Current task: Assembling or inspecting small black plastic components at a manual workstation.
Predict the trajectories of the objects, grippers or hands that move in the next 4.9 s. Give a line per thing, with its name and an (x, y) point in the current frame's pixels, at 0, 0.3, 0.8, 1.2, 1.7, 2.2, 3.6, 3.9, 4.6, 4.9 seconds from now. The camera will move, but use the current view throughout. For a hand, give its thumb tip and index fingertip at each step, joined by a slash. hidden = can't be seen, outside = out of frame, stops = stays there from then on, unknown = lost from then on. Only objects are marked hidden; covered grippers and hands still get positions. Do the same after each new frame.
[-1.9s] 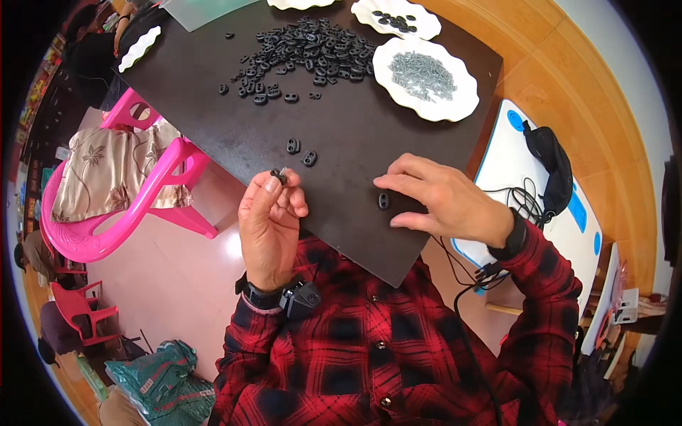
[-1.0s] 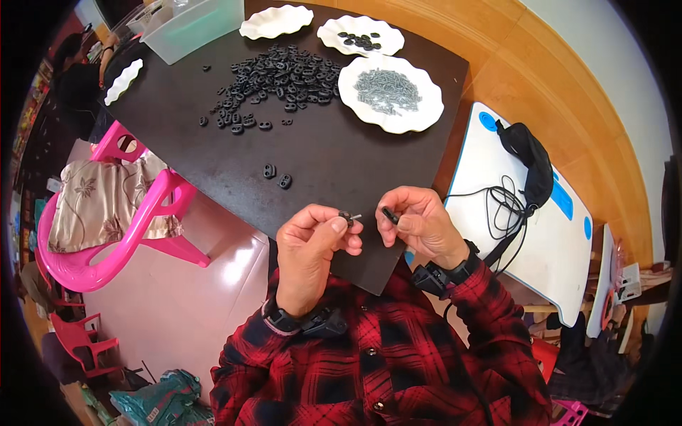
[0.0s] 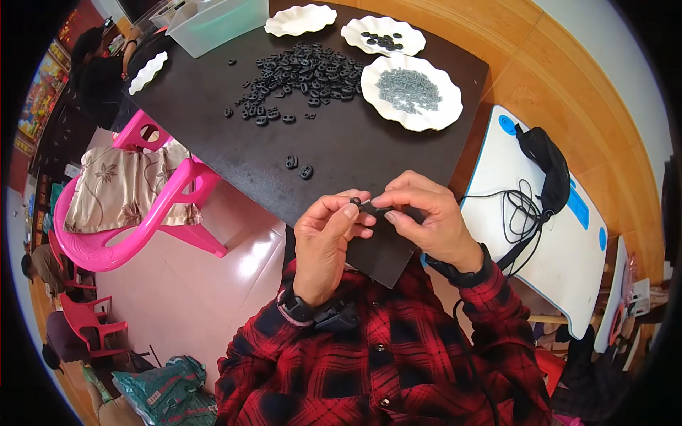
black oval cord lock housing: (382, 211) (380, 211) (387, 211) (419, 198) (412, 198) (408, 199) (405, 196) (400, 200) (391, 204) (388, 206)
black plunger with metal spring: (357, 202) (360, 203) (362, 202) (370, 214) (373, 214) (384, 211) (387, 203) (383, 204) (379, 205) (378, 206)
left hand: (348, 205)/(355, 203) (353, 207)/(361, 201) (352, 202)/(360, 202) (362, 216)/(366, 218) (363, 216)/(367, 221) (373, 214)/(377, 217) (377, 204)/(381, 209) (375, 206)/(379, 211) (367, 206)/(373, 211) (367, 206)/(373, 212)
right hand: (393, 217)/(384, 194) (393, 217)/(391, 193) (391, 222)/(385, 199) (438, 202)/(404, 193) (430, 202)/(398, 191) (421, 204)/(390, 190) (421, 204)/(394, 183) (410, 210)/(389, 185) (390, 217)/(385, 189) (389, 217)/(382, 191)

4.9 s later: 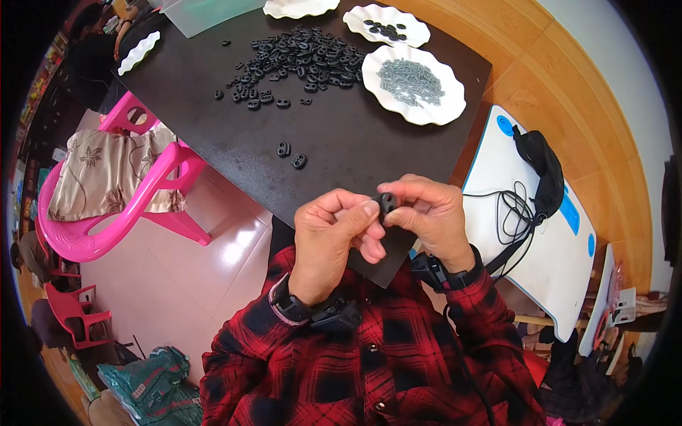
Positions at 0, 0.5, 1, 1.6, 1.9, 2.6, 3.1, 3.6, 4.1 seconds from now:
black oval cord lock housing: (388, 202) (355, 184) hidden hidden hidden hidden hidden hidden hidden
black plunger with metal spring: (377, 202) (352, 186) (329, 171) (330, 182) (328, 190) (327, 186) (327, 192) (314, 187) (195, 238)
left hand: (366, 202)/(372, 208) (336, 186)/(346, 191) (313, 170)/(322, 170) (326, 185)/(328, 185) (321, 192)/(325, 191) (321, 189)/(323, 192) (320, 194)/(322, 195) (298, 192)/(303, 191) (188, 244)/(193, 239)
right hand: (389, 214)/(382, 186) (369, 193)/(360, 186) (454, 171)/(447, 160) (425, 249)/(422, 242) (385, 254)/(385, 248) (380, 263)/(389, 238) (362, 236)/(370, 209) (343, 224)/(338, 209) (421, 263)/(415, 252)

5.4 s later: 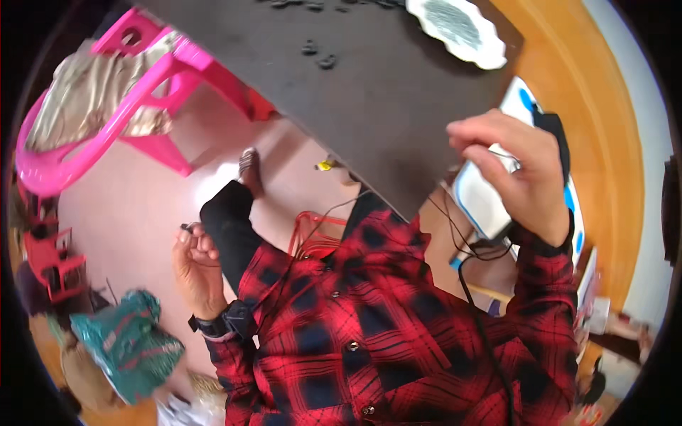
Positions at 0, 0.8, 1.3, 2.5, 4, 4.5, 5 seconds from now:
black plunger with metal spring: (186, 228) (208, 195) (227, 176) (213, 171) (214, 183) stops
left hand: (181, 234)/(187, 228) (203, 201)/(208, 197) (220, 180)/(226, 177) (209, 174)/(213, 172) (209, 180)/(215, 186) (210, 179)/(212, 190) (211, 185)/(216, 189)
right hand: (478, 163)/(464, 144) (556, 228)/(546, 218) (399, 282)/(391, 276) (291, 181)/(287, 180) (330, 170)/(335, 165) (331, 172)/(334, 168) (315, 170)/(316, 170)

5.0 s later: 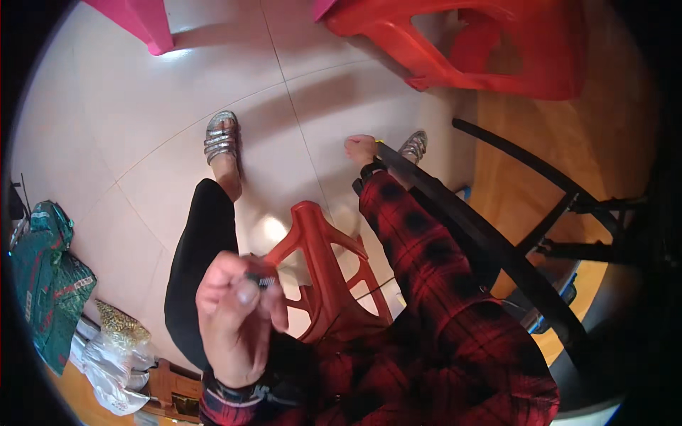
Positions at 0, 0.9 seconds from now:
black oval cord lock housing: (375, 188) outside
black plunger with metal spring: (259, 279) outside
left hand: (241, 284)/(248, 281) outside
right hand: (346, 142)/(346, 140) outside

